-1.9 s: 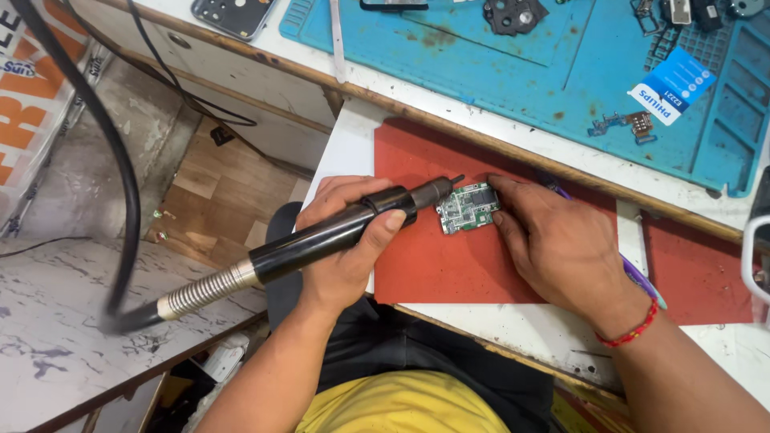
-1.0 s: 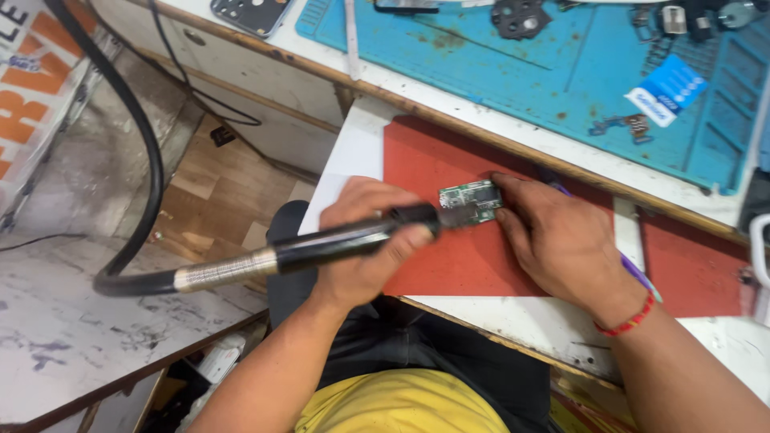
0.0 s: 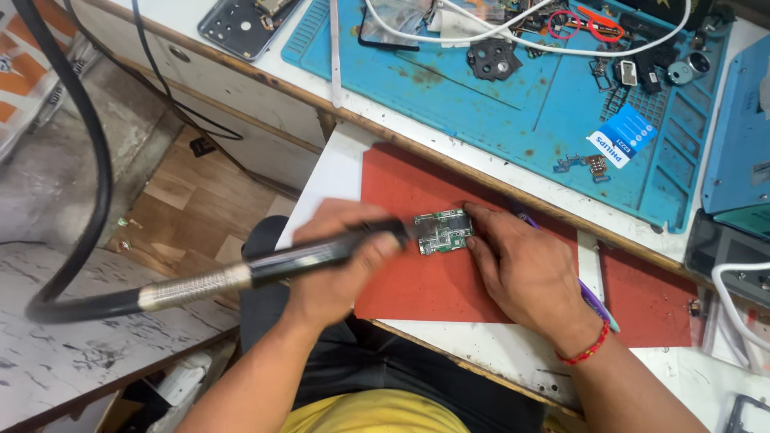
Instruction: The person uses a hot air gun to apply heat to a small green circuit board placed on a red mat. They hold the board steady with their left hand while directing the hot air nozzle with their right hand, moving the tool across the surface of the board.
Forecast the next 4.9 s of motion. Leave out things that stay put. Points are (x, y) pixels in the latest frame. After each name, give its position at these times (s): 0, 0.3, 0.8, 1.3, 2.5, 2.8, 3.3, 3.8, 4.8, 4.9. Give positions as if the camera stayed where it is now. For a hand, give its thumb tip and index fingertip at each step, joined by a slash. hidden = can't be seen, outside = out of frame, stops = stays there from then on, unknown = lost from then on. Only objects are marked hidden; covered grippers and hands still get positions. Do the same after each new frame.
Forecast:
black hot air gun: (301, 259) (299, 251) (296, 255) (295, 263) (287, 268) (305, 280) (299, 274) (306, 275) (313, 275) (294, 259)
left hand: (393, 240)/(385, 221) (375, 226)/(367, 207) (384, 238)/(375, 212) (396, 251)/(386, 221) (377, 247)/(364, 218) (402, 276)/(390, 238) (398, 268)/(386, 234) (406, 284)/(395, 238) (410, 278)/(395, 233) (391, 239)/(375, 211)

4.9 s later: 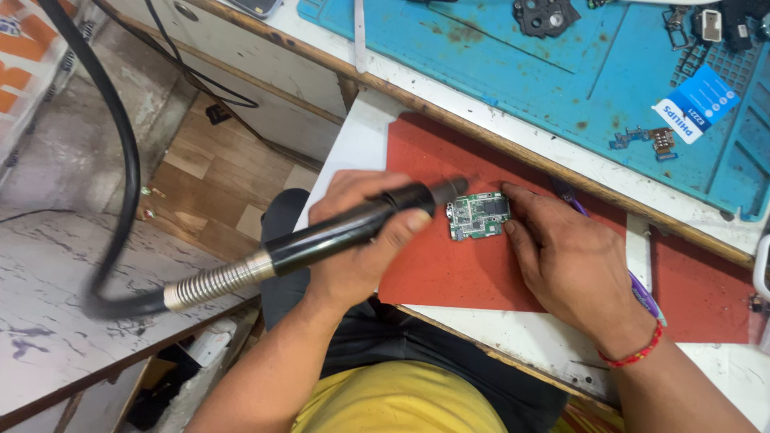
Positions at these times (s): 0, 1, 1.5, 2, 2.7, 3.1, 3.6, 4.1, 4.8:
black hot air gun: (322, 238) (322, 235) (321, 236) (317, 235) (330, 246) (330, 243) (331, 252) (329, 256) (340, 254)
left hand: (427, 218)/(409, 187) (415, 217)/(397, 185) (416, 217)/(398, 185) (408, 213)/(393, 184) (438, 237)/(417, 197) (436, 243)/(420, 199) (429, 260)/(425, 227) (423, 252)/(417, 219) (432, 257)/(421, 220)
right hand: (508, 225)/(506, 189) (509, 228)/(508, 190) (509, 226)/(506, 190) (508, 227)/(506, 191) (506, 225)/(501, 190) (509, 224)/(504, 188) (495, 246)/(490, 190) (498, 247)/(501, 195) (503, 244)/(495, 191)

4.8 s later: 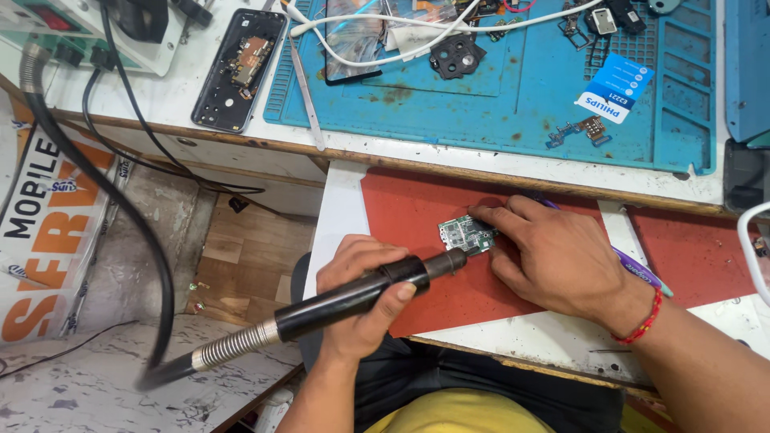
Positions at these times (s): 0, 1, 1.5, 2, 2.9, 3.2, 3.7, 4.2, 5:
black hot air gun: (334, 304) (311, 303) (306, 303) (306, 302) (299, 295) (310, 302) (317, 304) stops
small green circuit board: (467, 235) (468, 237) (463, 236) (465, 235) (460, 237) (458, 236) (453, 239) stops
left hand: (415, 288)/(403, 256) (393, 305)/(386, 260) (387, 284)/(376, 253) (389, 276)/(371, 246) (374, 268)/(364, 240) (396, 293)/(387, 253) (407, 301)/(392, 249) (407, 288)/(383, 242) (407, 288)/(386, 245)
right hand: (494, 256)/(474, 209) (497, 253)/(477, 209) (491, 257)/(476, 202) (498, 247)/(492, 205) (491, 243)/(485, 210) (489, 241)/(480, 207) (485, 248)/(479, 215) stops

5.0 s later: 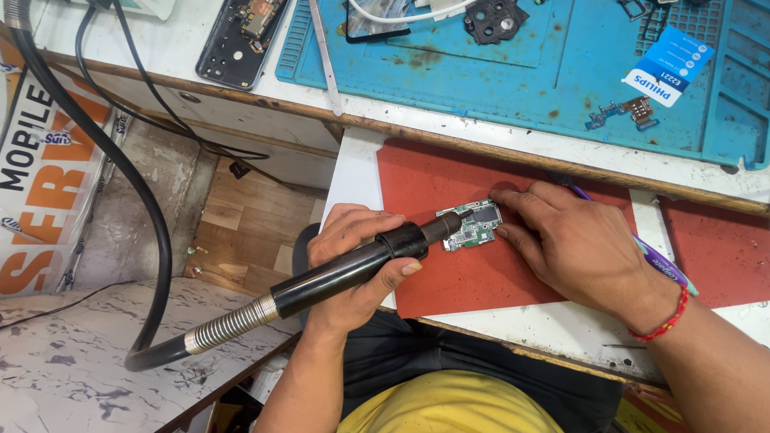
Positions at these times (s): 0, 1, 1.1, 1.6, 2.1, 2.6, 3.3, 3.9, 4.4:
left hand: (423, 269)/(401, 223) (423, 277)/(404, 230) (423, 280)/(404, 230) (428, 288)/(412, 236) (432, 289)/(415, 235) (432, 287)/(416, 232) (429, 281)/(411, 228) (424, 273)/(403, 224) (425, 284)/(409, 232)

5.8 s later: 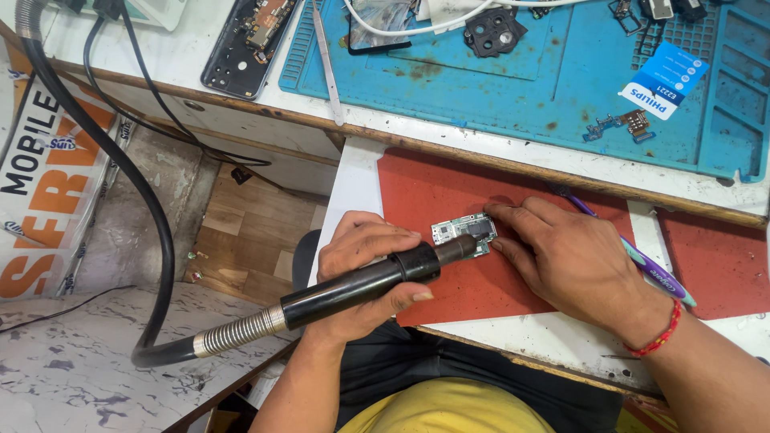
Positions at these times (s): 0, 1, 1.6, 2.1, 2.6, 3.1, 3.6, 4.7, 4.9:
black hot air gun: (342, 291) (337, 292) (339, 290) (345, 286) (349, 288) (348, 291) (347, 293) (323, 290) (323, 289)
left hand: (433, 301)/(417, 245) (428, 293)/(410, 241) (428, 290)/(409, 239) (435, 287)/(415, 232) (437, 290)/(419, 235) (438, 295)/(420, 240) (438, 298)/(420, 243) (412, 272)/(397, 241) (410, 270)/(395, 236)

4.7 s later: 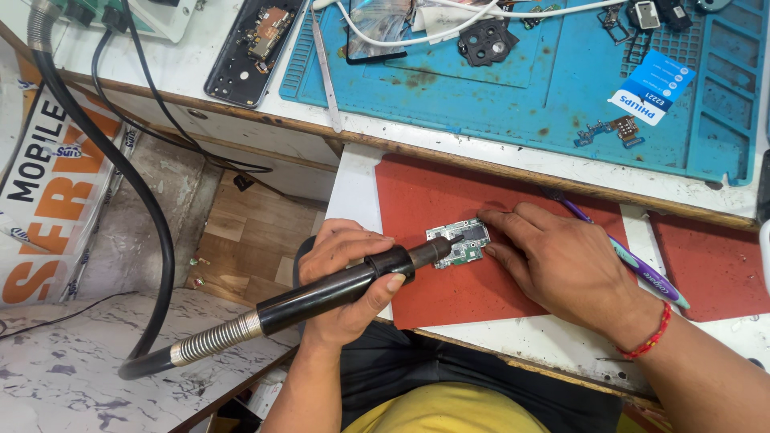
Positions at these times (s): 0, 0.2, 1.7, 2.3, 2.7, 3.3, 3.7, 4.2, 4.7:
right hand: (491, 251)/(485, 217) (490, 251)/(485, 217) (497, 243)/(491, 210) (495, 243)/(488, 209) (493, 242)/(483, 210) (489, 244)/(479, 212) (493, 238)/(485, 209) (493, 235)/(478, 207) (497, 233)/(485, 202)

